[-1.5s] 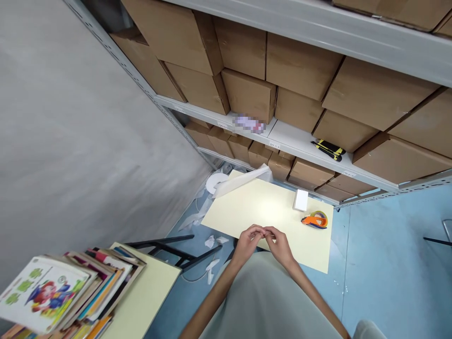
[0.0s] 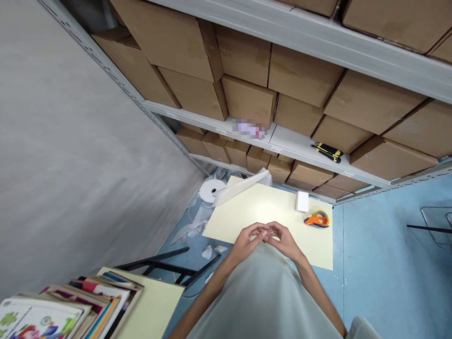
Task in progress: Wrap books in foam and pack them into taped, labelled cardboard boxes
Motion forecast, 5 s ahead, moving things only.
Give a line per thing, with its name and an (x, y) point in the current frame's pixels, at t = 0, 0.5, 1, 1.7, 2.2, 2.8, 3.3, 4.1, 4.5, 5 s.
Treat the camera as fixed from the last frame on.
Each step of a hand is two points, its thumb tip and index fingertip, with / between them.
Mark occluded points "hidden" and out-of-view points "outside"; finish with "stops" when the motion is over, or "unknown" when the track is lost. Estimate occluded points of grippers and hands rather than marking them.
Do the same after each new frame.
children's math book with cartoon cover: (35, 324) (35, 324) (35, 324) (35, 324) (35, 324) (35, 324) outside (154, 255) (248, 219) (275, 216)
left hand: (268, 231)/(270, 230) (267, 227)/(269, 227) (268, 227)/(269, 228) (270, 227)/(272, 228) (239, 237)/(244, 236) outside unknown
right hand: (262, 237)/(262, 230) (262, 232)/(264, 227) (263, 232)/(264, 226) (265, 231)/(267, 228) (258, 231)/(259, 233) (81, 337)/(101, 322) (65, 325)/(74, 321) (150, 271)/(170, 251) (264, 227)/(264, 223) (285, 205)/(278, 212)

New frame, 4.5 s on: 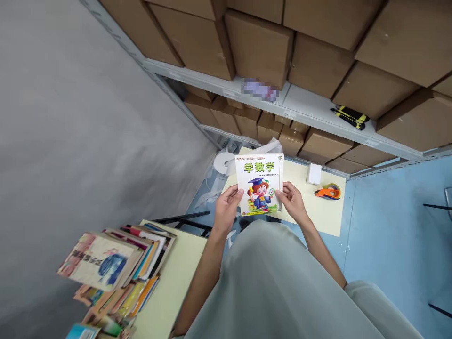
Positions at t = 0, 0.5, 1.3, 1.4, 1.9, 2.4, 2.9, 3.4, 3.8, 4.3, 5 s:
children's math book with cartoon cover: (259, 184) (289, 182) (279, 172) (277, 172) (265, 169) (269, 173) (274, 172) (276, 179) (253, 174) (245, 162) (246, 163)
left hand: (244, 189)/(245, 187) (289, 175)/(287, 172) (265, 171)/(265, 169) (264, 174)/(263, 171) (261, 178)/(261, 173) (251, 174)/(251, 171) (255, 177)/(252, 173) (253, 174)/(252, 173) (241, 178)/(240, 173) (237, 168)/(237, 163) (239, 182)/(236, 188)
right hand: (276, 190)/(275, 188) (298, 172)/(290, 179) (287, 176)/(289, 172) (285, 176)/(288, 172) (269, 181)/(278, 170) (283, 174)/(278, 172) (283, 178)/(281, 175) (284, 178)/(284, 173) (260, 175)/(262, 179) (251, 169)/(249, 166) (258, 182)/(261, 183)

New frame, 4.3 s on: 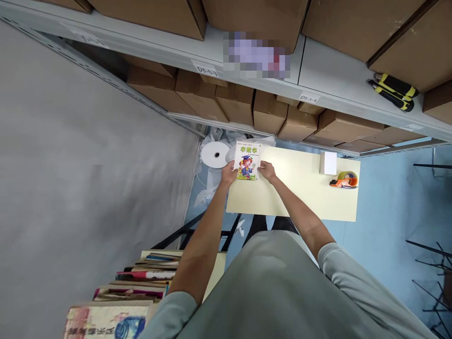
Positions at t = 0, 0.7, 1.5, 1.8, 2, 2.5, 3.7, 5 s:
left hand: (239, 169)/(237, 162) (251, 195)/(248, 201) (245, 305)/(247, 324) outside outside outside outside outside
right hand: (257, 169)/(254, 165) (275, 192)/(276, 188) (270, 263)/(274, 244) (256, 313)/(262, 282) outside/(247, 326) outside outside outside

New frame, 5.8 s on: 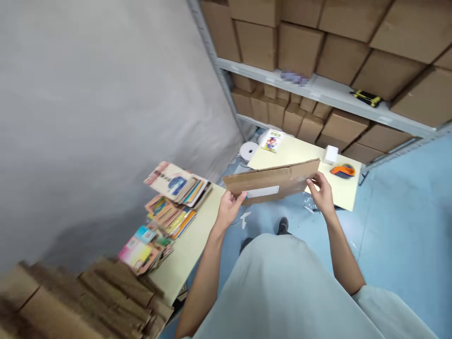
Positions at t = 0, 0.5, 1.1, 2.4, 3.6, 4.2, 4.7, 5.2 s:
small brown cardboard box with white label: (273, 182) (300, 155) (302, 153) (307, 152) (307, 154) (306, 154) (308, 153) (311, 148)
orange and blue tape dispenser: (343, 171) (343, 171) (343, 171) (343, 171) (343, 171) (343, 171) (340, 170) (342, 158)
right hand: (305, 179)/(306, 172) (319, 161)/(318, 160) (312, 160)/(315, 161) (321, 145)/(321, 149) (320, 156)/(319, 157) (327, 158)/(325, 157) (339, 173)/(340, 170) (342, 159)/(344, 159)

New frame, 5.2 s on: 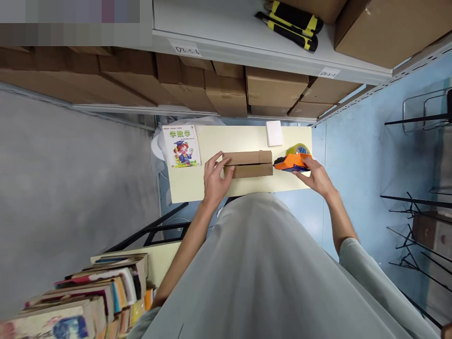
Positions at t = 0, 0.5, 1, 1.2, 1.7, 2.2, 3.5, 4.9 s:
orange and blue tape dispenser: (292, 161) (260, 192) (254, 206) (255, 208) (260, 205) (257, 191) (260, 179) (287, 160)
left hand: (233, 166)/(232, 159) (229, 192)/(244, 168) (226, 198)/(242, 191) (228, 196)/(237, 196) (216, 198)/(225, 193) (227, 189)/(225, 177) (209, 175)/(214, 180) (216, 165)/(219, 167)
right hand: (293, 172)/(296, 166) (265, 204)/(268, 195) (261, 217)/(261, 207) (262, 218)/(263, 209) (266, 214)/(269, 206) (261, 200)/(273, 195) (255, 181)/(279, 181) (276, 161)/(299, 163)

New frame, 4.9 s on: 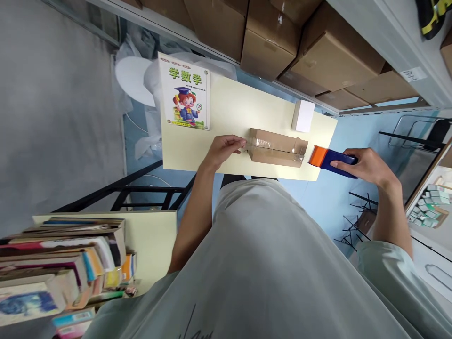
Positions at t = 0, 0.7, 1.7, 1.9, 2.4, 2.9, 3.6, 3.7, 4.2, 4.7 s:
small brown cardboard box with white label: (277, 148) (277, 148) (289, 153) (287, 153) (285, 153) (273, 148) (275, 149) (274, 149) (271, 149) (267, 149)
orange and blue tape dispenser: (332, 161) (326, 161) (328, 163) (328, 161) (328, 165) (332, 163) (313, 156) (313, 158) (309, 156) (296, 153)
left hand: (248, 143)/(245, 144) (250, 146)/(247, 145) (280, 164)/(288, 133) (276, 163)/(285, 134) (273, 163)/(283, 133) (263, 162)/(273, 133) (282, 175)/(282, 141) (283, 173)/(286, 143) (279, 168)/(291, 146) (272, 168)/(284, 149)
right hand: (329, 162)/(344, 168) (324, 163)/(333, 167) (329, 165)/(334, 167) (328, 163)/(332, 164) (327, 166)/(334, 170) (332, 164)/(336, 167) (310, 157)/(315, 157) (310, 158)/(315, 158) (305, 156)/(310, 154) (290, 155)/(293, 150)

